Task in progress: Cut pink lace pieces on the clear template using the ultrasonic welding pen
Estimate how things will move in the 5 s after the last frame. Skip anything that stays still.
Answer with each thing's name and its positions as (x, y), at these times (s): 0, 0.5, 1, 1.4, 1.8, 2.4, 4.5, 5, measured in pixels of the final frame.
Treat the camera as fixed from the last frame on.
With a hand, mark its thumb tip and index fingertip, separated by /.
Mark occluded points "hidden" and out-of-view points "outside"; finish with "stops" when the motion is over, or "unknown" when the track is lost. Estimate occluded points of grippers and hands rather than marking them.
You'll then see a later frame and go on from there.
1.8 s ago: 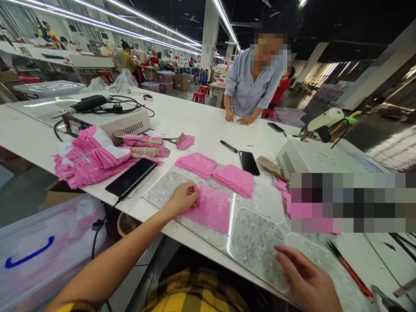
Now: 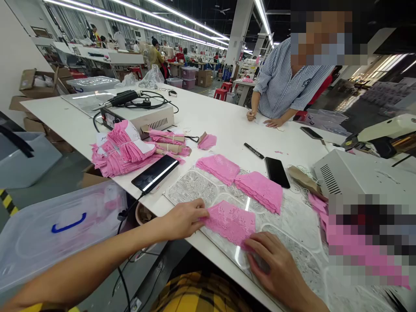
pink lace piece: (229, 222) (232, 210) (219, 160) stops
pink mesh piece: (229, 224) (233, 211) (219, 160) (220, 164) hidden hidden hidden hidden
left hand: (204, 221)/(208, 221) (209, 189)/(209, 195) (211, 154)/(213, 150) (224, 172)/(228, 172) (247, 180)/(249, 175) (246, 180)/(246, 174) (260, 192)/(258, 188) (265, 190)/(263, 184)
right hand: (253, 250)/(243, 243) (255, 213)/(257, 223) (235, 164)/(234, 168) (269, 187)/(265, 183) (270, 195)/(265, 195) (272, 192)/(266, 196) unknown

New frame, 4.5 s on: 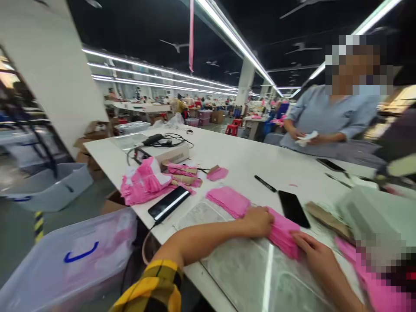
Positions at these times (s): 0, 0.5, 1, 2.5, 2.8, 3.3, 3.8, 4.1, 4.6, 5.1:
pink lace piece: hidden hidden hidden hidden (278, 221) (291, 227) (353, 247) (310, 252) (330, 288) (303, 279)
left hand: (274, 233)/(272, 228) (280, 232)/(278, 224) (279, 231)/(279, 234) (252, 230)/(251, 224) (252, 229)/(251, 221) (258, 225)/(258, 224) (272, 230)/(268, 227) (310, 275)/(305, 235) (319, 286)/(303, 271) (271, 264)/(275, 249)

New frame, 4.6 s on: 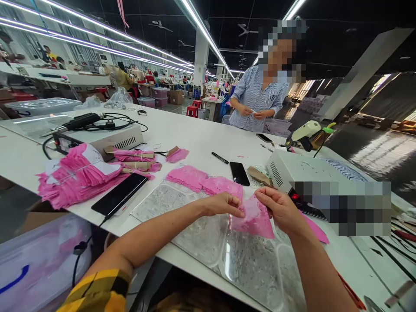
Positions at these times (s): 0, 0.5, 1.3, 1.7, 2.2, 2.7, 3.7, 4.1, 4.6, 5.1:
pink lace piece: (254, 218) (240, 219) (235, 220) (207, 211) (203, 215) (200, 215) (199, 216) (199, 217) (198, 221) (197, 228)
left hand: (248, 219)/(240, 214) (221, 217)/(225, 206) (223, 218)/(221, 217) (187, 210)/(192, 215) (194, 238)/(206, 236) (195, 242)/(206, 239) (197, 241)/(207, 237) (197, 241)/(207, 239) (168, 230)/(180, 232) (172, 226)/(185, 228)
right hand: (254, 192)/(255, 201) (244, 201)/(248, 209) (244, 198)/(247, 207) (223, 218)/(226, 224) (213, 233)/(210, 237) (211, 234)/(207, 238) (209, 231)/(213, 237) (209, 228)/(214, 234) (212, 238)/(215, 244) (218, 230)/(219, 237)

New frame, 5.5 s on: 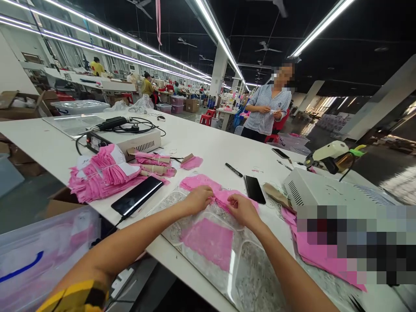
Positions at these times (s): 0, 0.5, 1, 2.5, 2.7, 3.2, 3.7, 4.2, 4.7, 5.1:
pink lace piece: (229, 198) (229, 200) (231, 200) (285, 260) (290, 280) (301, 301) (313, 305) stops
left hand: (214, 201)/(216, 198) (219, 194)/(220, 188) (224, 205)/(223, 208) (261, 255)/(260, 258) (256, 269)/(258, 273) (267, 281)/(265, 283) (294, 238)/(292, 236) (304, 246)/(301, 238) (308, 249)/(303, 238) (308, 246)/(304, 237)
right hand: (230, 205)/(228, 204) (227, 202)/(231, 208) (231, 197)/(236, 204) (295, 268)/(294, 275) (316, 300)/outside outside unknown

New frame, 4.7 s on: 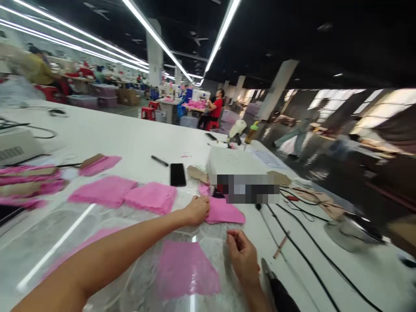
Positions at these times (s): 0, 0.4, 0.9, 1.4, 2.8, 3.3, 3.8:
pink mesh piece: (224, 211) (225, 209) (226, 212) (225, 211) (186, 252) (186, 269) (185, 268)
left hand: (212, 216)/(211, 208) (212, 213)/(211, 207) (216, 212)/(216, 205) (213, 215)/(212, 213) (168, 268)/(166, 276) (166, 284)/(162, 296) (166, 291)/(161, 296)
right hand: (228, 234)/(226, 235) (230, 230)/(226, 232) (231, 230)/(228, 229) (227, 224)/(225, 221) (200, 263)/(196, 264) (198, 288)/(192, 293) (195, 290)/(193, 296)

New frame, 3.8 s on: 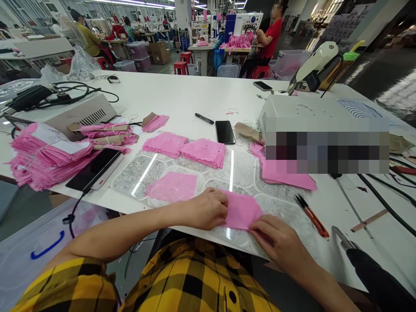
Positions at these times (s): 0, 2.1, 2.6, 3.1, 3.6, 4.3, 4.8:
pink mesh piece: (242, 211) hidden hidden (167, 200) (172, 190) (167, 184) (167, 184)

